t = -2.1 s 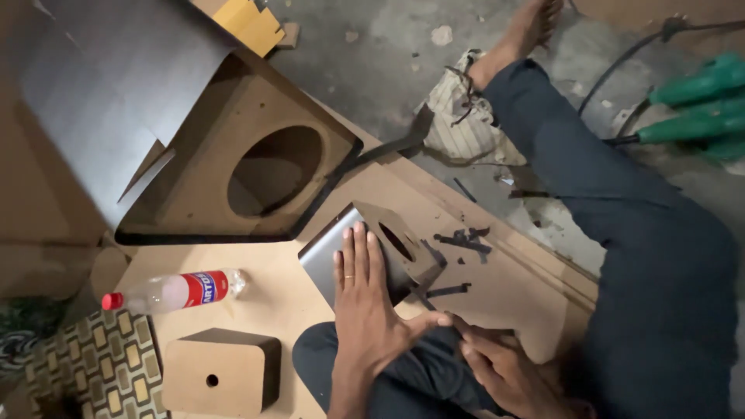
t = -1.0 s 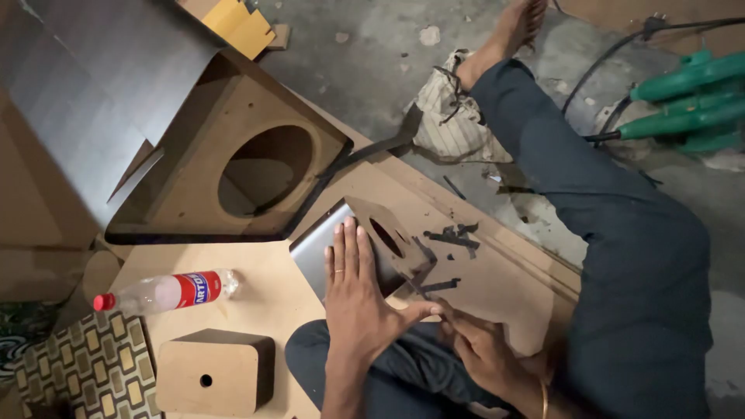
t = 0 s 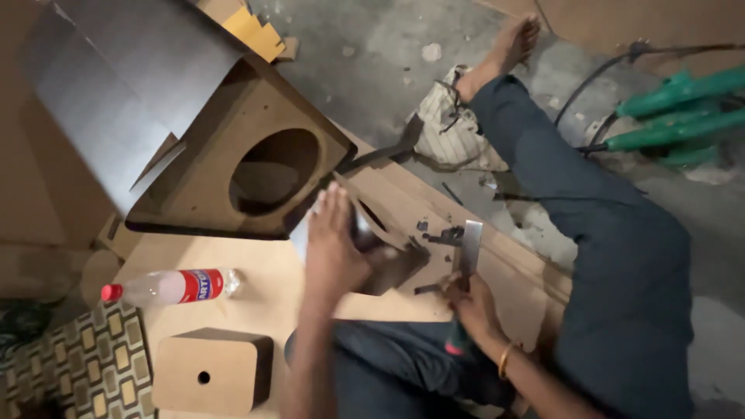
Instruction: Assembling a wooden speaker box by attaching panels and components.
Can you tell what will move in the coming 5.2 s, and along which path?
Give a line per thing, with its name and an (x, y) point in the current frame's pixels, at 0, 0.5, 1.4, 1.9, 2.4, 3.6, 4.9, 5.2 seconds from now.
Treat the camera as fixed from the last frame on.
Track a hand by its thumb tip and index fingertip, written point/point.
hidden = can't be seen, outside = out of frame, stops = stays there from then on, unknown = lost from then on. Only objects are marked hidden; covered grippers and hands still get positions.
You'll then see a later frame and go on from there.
small wooden speaker box with dark laminate: (363, 239) (366, 254) (339, 252) (345, 250) (347, 255) (347, 249) (359, 235) (360, 231)
metal file with green and red handle: (463, 285) (440, 307) (414, 268) (422, 282) (435, 290) (450, 308) (456, 301) (452, 295)
left hand: (387, 253)/(336, 188) (345, 194)/(338, 178) (366, 236)/(363, 206) (370, 242)/(371, 220) (376, 257)/(386, 235) (386, 253)/(401, 251) (445, 284)/(378, 228) (440, 278)/(377, 228)
right hand: (444, 285)/(443, 273) (424, 306)/(426, 302) (386, 251)/(388, 232) (394, 264)/(395, 246) (409, 278)/(409, 258) (433, 302)/(427, 275) (455, 309)/(445, 282) (454, 303)/(436, 274)

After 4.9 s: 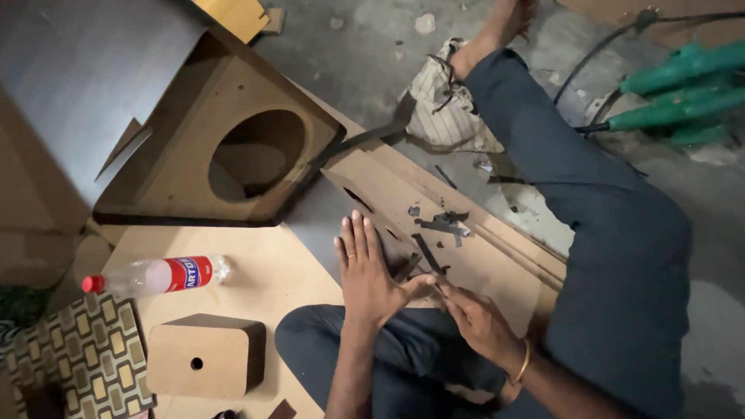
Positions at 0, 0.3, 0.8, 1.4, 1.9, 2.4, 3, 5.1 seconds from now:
small wooden speaker box with dark laminate: (343, 227) (345, 223) (348, 236) (349, 226) (343, 220) (346, 220) (362, 235) (346, 281)
metal file with green and red handle: (448, 293) (444, 286) (430, 273) (437, 292) (435, 279) (428, 271) (464, 286) (518, 173)
left hand: (435, 278)/(364, 219) (430, 272)/(363, 219) (423, 268)/(364, 224) (429, 277)/(362, 220) (427, 267)/(361, 218) (424, 265)/(364, 218) (394, 209)/(380, 203) (354, 352)/(370, 346)
right hand: (447, 301)/(437, 273) (446, 294)/(428, 264) (436, 282)/(423, 260) (440, 298)/(426, 275) (438, 285)/(423, 260) (436, 281)/(423, 255) (468, 284)/(465, 275) (504, 154)/(513, 135)

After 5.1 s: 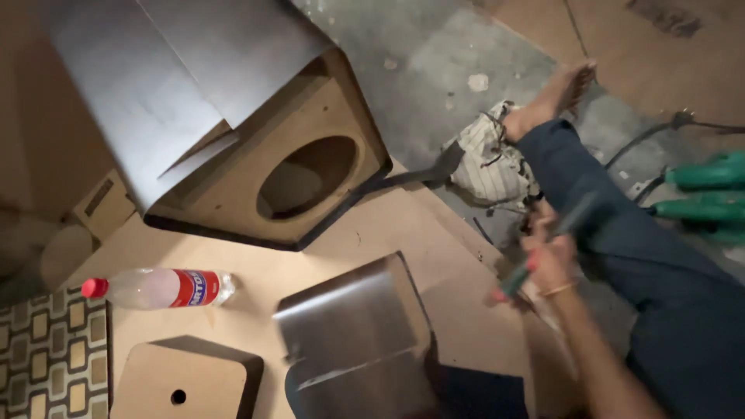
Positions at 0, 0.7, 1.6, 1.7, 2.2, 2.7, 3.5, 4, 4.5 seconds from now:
small wooden speaker box with dark laminate: (355, 332) (417, 290) (412, 303) (412, 301) (408, 303) (405, 307) (402, 308) (401, 305) (397, 304)
metal file with green and red handle: (542, 250) (543, 358) (491, 370) (487, 364) (499, 364) (477, 367) (476, 373) (480, 371) (474, 368)
left hand: (357, 414)/(372, 408) (396, 328)/(405, 318) (414, 314)/(350, 292) (416, 315)/(350, 293) (408, 320)/(346, 296) (404, 308)/(422, 307) (396, 301)/(407, 305) (393, 305)/(406, 305) (392, 314)/(402, 309)
right hand: (533, 231)/(541, 214) (536, 375)/(550, 331) (490, 380)/(483, 336) (490, 380)/(481, 338) (501, 377)/(492, 329) (471, 376)/(465, 337) (472, 382)/(464, 342) (479, 383)/(471, 344) (473, 379)/(465, 344)

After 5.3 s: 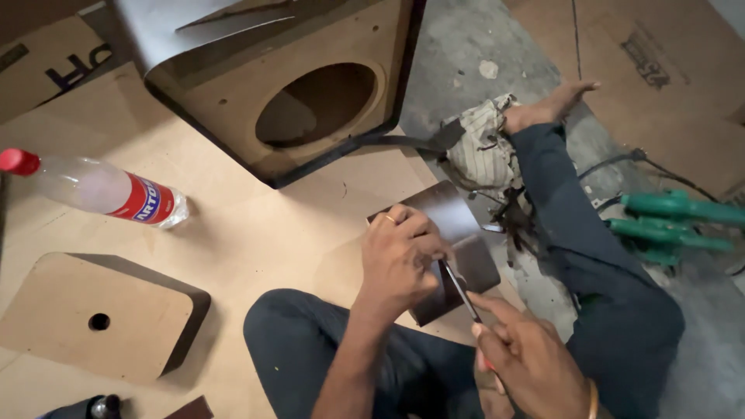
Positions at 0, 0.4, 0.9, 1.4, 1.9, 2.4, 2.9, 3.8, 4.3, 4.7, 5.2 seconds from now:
small wooden speaker box with dark laminate: (435, 250) (432, 245) (432, 244) (453, 259) (453, 249) (458, 244) (453, 245) (448, 253) (440, 254) (454, 259) (449, 256)
metal file with green and red handle: (481, 329) (489, 341) (481, 339) (496, 327) (473, 326) (497, 326) (479, 321) (489, 281) (473, 268) (474, 268) (477, 273)
left hand: (435, 259)/(445, 257) (440, 267)/(450, 263) (433, 275)/(457, 269) (480, 306)/(467, 244) (502, 325)/(439, 240) (498, 325)/(444, 240) (486, 313)/(443, 240) (445, 268)/(402, 247) (427, 229)/(425, 248) (445, 222)/(468, 190) (436, 226)/(464, 206)
right hand: (475, 331)/(469, 297) (485, 345)/(483, 308) (476, 342)/(470, 304) (493, 333)/(488, 304) (479, 340)/(476, 305) (490, 327)/(490, 298) (486, 322)/(476, 301) (484, 277)/(481, 242) (466, 245)/(460, 221) (466, 239)/(454, 224) (466, 244)/(456, 231)

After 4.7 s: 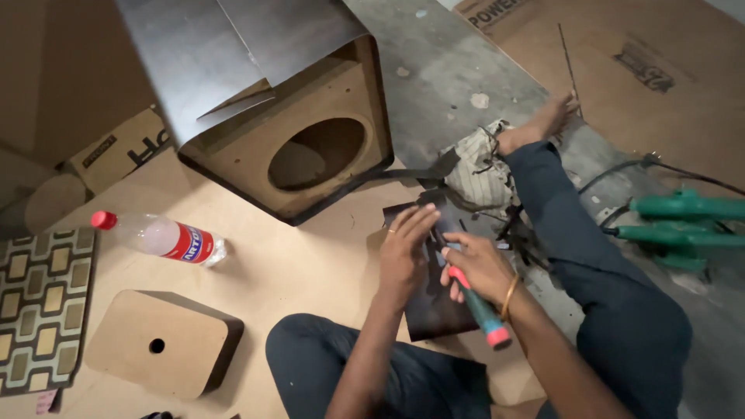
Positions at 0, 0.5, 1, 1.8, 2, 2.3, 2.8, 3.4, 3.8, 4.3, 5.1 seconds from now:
small wooden speaker box with dark laminate: (428, 268) (429, 266) (428, 269) (422, 268) (421, 264) (424, 265) (417, 258) (419, 255) (422, 258) (419, 256) (414, 229)
metal file with green and red handle: (459, 277) (464, 281) (462, 283) (484, 337) (479, 329) (492, 341) (488, 349) (488, 362) (480, 339) (509, 339) (477, 317)
left hand: (420, 235)/(433, 206) (416, 241)/(438, 220) (420, 245)/(437, 230) (429, 283)/(454, 268) (429, 288)/(455, 270) (443, 282)/(459, 270) (446, 290)/(458, 283) (442, 286)/(458, 287) (439, 286)/(461, 285) (408, 264)/(412, 270) (474, 298)/(429, 229)
right hand: (446, 250)/(440, 237) (448, 255)/(443, 244) (450, 261)/(444, 251) (470, 308)/(461, 291) (469, 307)/(465, 292) (480, 314)/(472, 296) (474, 325)/(467, 303) (478, 338)/(471, 315) (473, 329)/(467, 302) (509, 323)/(501, 303) (473, 321)/(467, 295)

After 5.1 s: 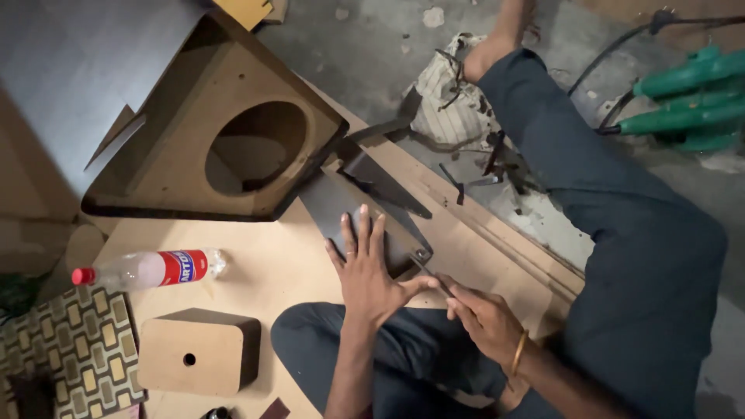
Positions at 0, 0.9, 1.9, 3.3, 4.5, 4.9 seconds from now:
small wooden speaker box with dark laminate: (361, 223) (359, 226) (355, 223) (364, 229) (353, 266) (366, 256)
metal file with green and red handle: (454, 297) (428, 260) (445, 286) (450, 272) (490, 283) (489, 281)
left hand: (439, 282)/(379, 218) (422, 262)/(375, 218) (440, 274)/(366, 224) (389, 281)/(356, 271) (368, 234)/(343, 186) (358, 195)/(358, 187)
right hand: (450, 302)/(440, 275) (444, 270)/(426, 248) (449, 294)/(437, 274) (431, 275)/(436, 253) (472, 261)/(459, 241) (478, 267)/(483, 236)

